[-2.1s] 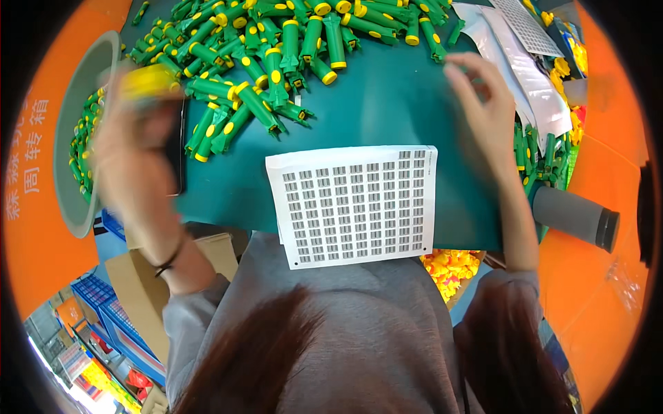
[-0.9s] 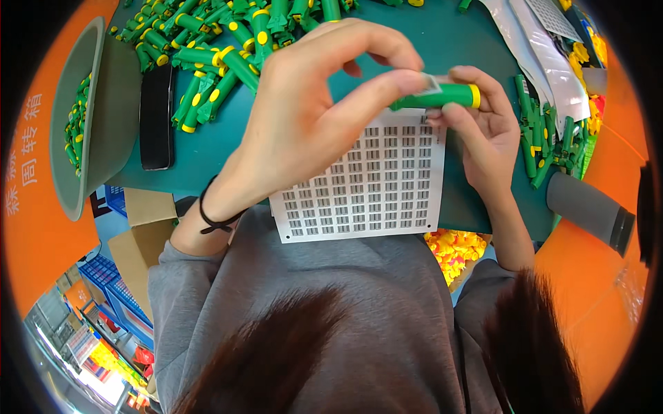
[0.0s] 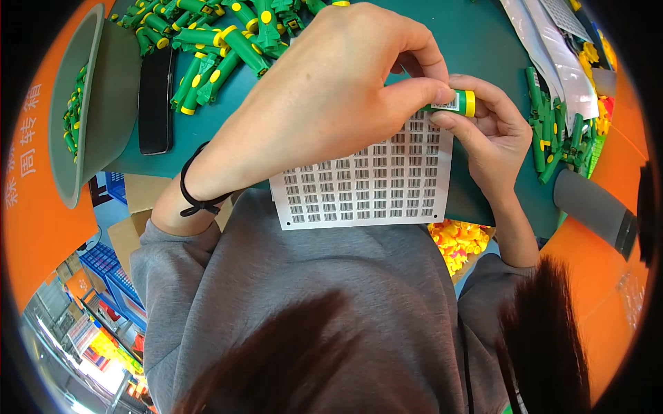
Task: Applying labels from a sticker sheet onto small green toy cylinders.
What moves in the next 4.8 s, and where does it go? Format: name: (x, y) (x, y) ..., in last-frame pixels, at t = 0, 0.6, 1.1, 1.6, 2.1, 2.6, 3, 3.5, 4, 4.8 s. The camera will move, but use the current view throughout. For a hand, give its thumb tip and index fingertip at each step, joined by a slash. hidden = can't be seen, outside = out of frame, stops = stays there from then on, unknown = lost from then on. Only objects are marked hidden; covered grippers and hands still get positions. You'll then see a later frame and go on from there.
green toy cylinder with yellow cap: (433, 101) (430, 85) (441, 94) (447, 133) (122, 85) hidden hidden hidden hidden hidden
green toy cylinder with yellow cap: hidden hidden hidden hidden hidden outside (487, 38) (462, 67) (430, 92) (430, 96)
left hand: (447, 87)/(432, 78) (431, 102)/(436, 87) (420, 110)/(438, 76) (425, 149)/(436, 124) (99, 113)/(107, 93) (225, 83)/(221, 61) (418, 110)/(415, 94) (413, 107)/(420, 96) (433, 92)/(427, 77) (448, 99)/(423, 83)
right hand: (435, 121)/(444, 77) (446, 108)/(454, 67) (448, 120)/(463, 86) (551, 85)/(422, 19) (472, 6)/outside outside (483, 39)/(472, 19) (474, 85)/(477, 52) (445, 115)/(453, 73) (444, 119)/(453, 78)

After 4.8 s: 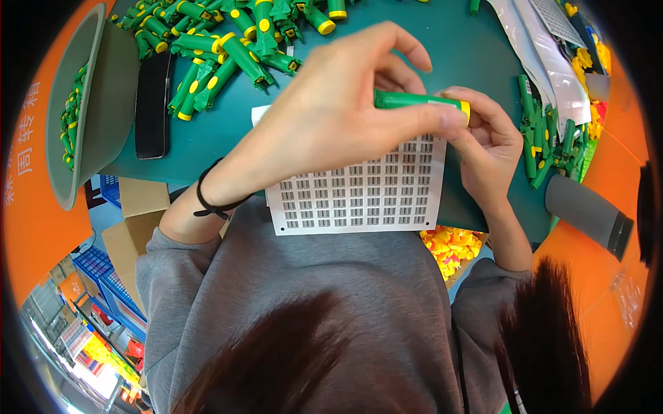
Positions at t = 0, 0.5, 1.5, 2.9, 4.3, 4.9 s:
white barcode sticker sheet: (354, 174) (354, 174) (349, 177) (344, 162) (340, 151) (334, 150)
green toy cylinder with yellow cap: (423, 106) (203, 36) hidden hidden hidden hidden
left hand: (440, 109)/(417, 93) (143, 76)/(159, 54) (260, 158)/(266, 125) (306, 132)/(301, 96) (309, 118)/(321, 87) (306, 120)/(315, 91)
right hand: (437, 128)/(446, 88) (456, 123)/(465, 89) (453, 159)/(462, 123) (432, 126)/(435, 124) (362, 111)/(351, 79) (350, 108)/(331, 78)

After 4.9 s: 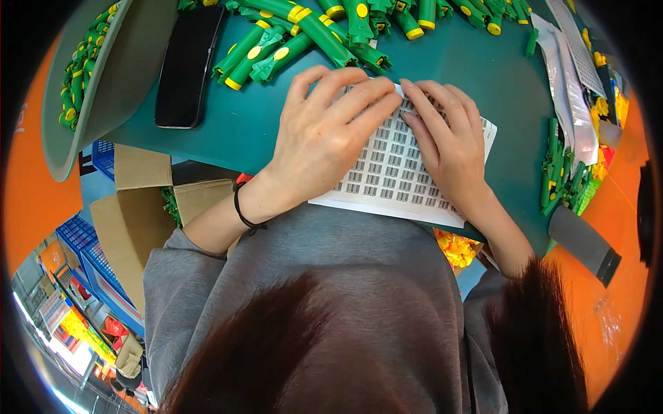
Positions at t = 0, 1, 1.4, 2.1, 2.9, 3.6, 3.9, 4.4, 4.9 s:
left hand: (372, 118)/(395, 94) (353, 107)/(360, 78) stops
right hand: (413, 116)/(409, 84) (419, 122)/(425, 95) (449, 127)/(458, 101) (455, 127)/(465, 103) (465, 135)/(475, 113) (467, 139)/(475, 116) (471, 146)/(476, 118) (482, 147)/(491, 124) (480, 145)/(485, 118)

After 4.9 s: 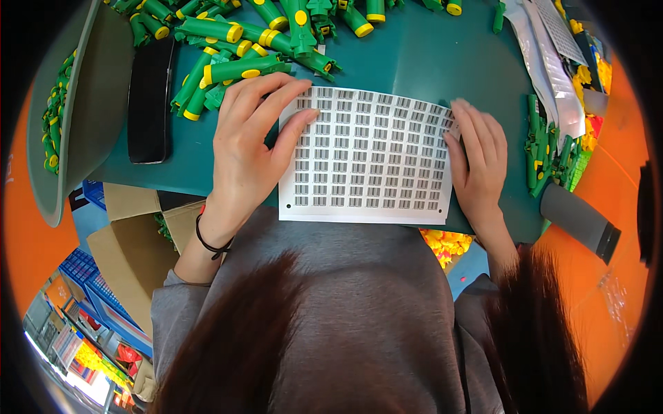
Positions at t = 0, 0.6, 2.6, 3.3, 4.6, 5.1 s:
white barcode sticker sheet: (368, 155) (369, 159) (371, 179) stops
green toy cylinder with yellow cap: hidden hidden (415, 127) (413, 110) hidden (407, 125)
left hand: (304, 114)/(304, 86) (310, 123)/(305, 92) (384, 122)/(384, 104) (396, 122)/(376, 13) (413, 123)/(405, 111) (411, 125)/(401, 115)
right hand: (452, 132)/(452, 104) (450, 139)/(454, 108) (423, 143)/(428, 99) (444, 136)/(426, 94) unknown

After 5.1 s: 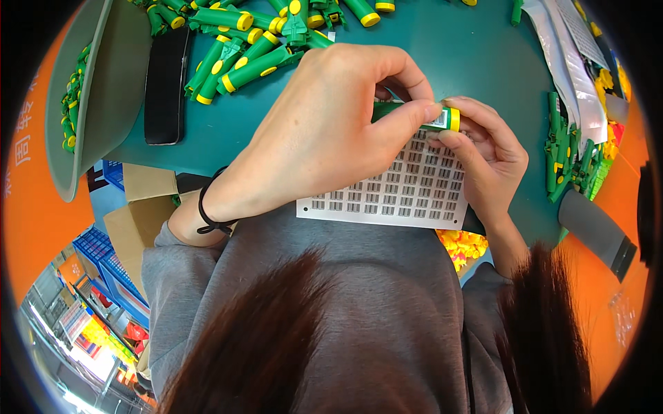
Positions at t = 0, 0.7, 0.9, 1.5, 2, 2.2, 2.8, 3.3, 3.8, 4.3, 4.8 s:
green toy cylinder with yellow cap: (416, 114) (324, 61) (38, 125) hidden hidden hidden hidden hidden hidden hidden hidden
green toy cylinder with yellow cap: (384, 4) (384, 4) (384, 4) (415, 27) (400, 119) (406, 121) (410, 126) (399, 137) hidden hidden hidden
green toy cylinder with yellow cap: (363, 11) (363, 11) (363, 11) (363, 11) (363, 11) (363, 11) (363, 11) (363, 11) (363, 11) outside (422, 106)
left hand: (419, 112)/(410, 103) (276, 62)/(304, 56) unknown
right hand: (442, 136)/(446, 100) (427, 84)/(424, 49) outside (455, 52)/(445, 22) (426, 142)/(430, 105) (428, 144)/(436, 106) (431, 144)/(436, 107) (423, 160)/(426, 118) (371, 9)/outside (430, 23)/(430, 13) (436, 135)/(444, 96)

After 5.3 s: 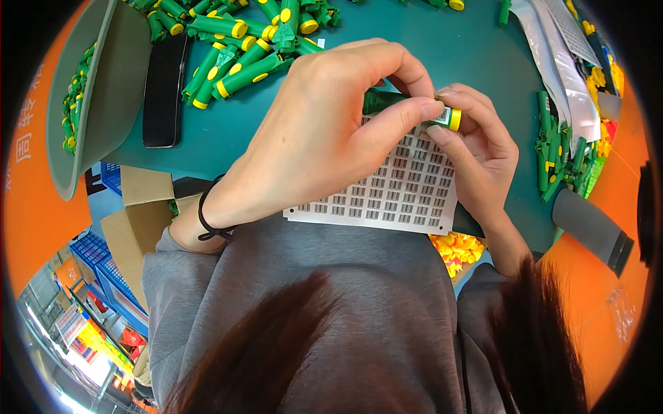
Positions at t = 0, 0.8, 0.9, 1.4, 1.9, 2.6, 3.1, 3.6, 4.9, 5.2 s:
green toy cylinder with yellow cap: hidden hidden hidden outside (452, 56) (423, 115) (419, 117) (423, 128) hidden hidden
green toy cylinder with yellow cap: hidden hidden hidden hidden hidden hidden hidden hidden (456, 89) (426, 114)
left hand: (413, 109)/(410, 97) (434, 119)/(419, 112) (436, 129)/(416, 129) (126, 53)/(116, 36) (359, 111)/(358, 100) (425, 114)/(417, 98) (420, 115)/(413, 100) (450, 155)/(423, 118) (371, 91)/(369, 86) (421, 101)/(419, 88)
right hand: (431, 137)/(439, 95) (434, 143)/(443, 97) (427, 146)/(438, 88) outside (464, 74)/(462, 38) (439, 143)/(451, 97) (435, 143)/(445, 98) (435, 154)/(440, 110) (475, 112)/(479, 78) (446, 136)/(454, 96)

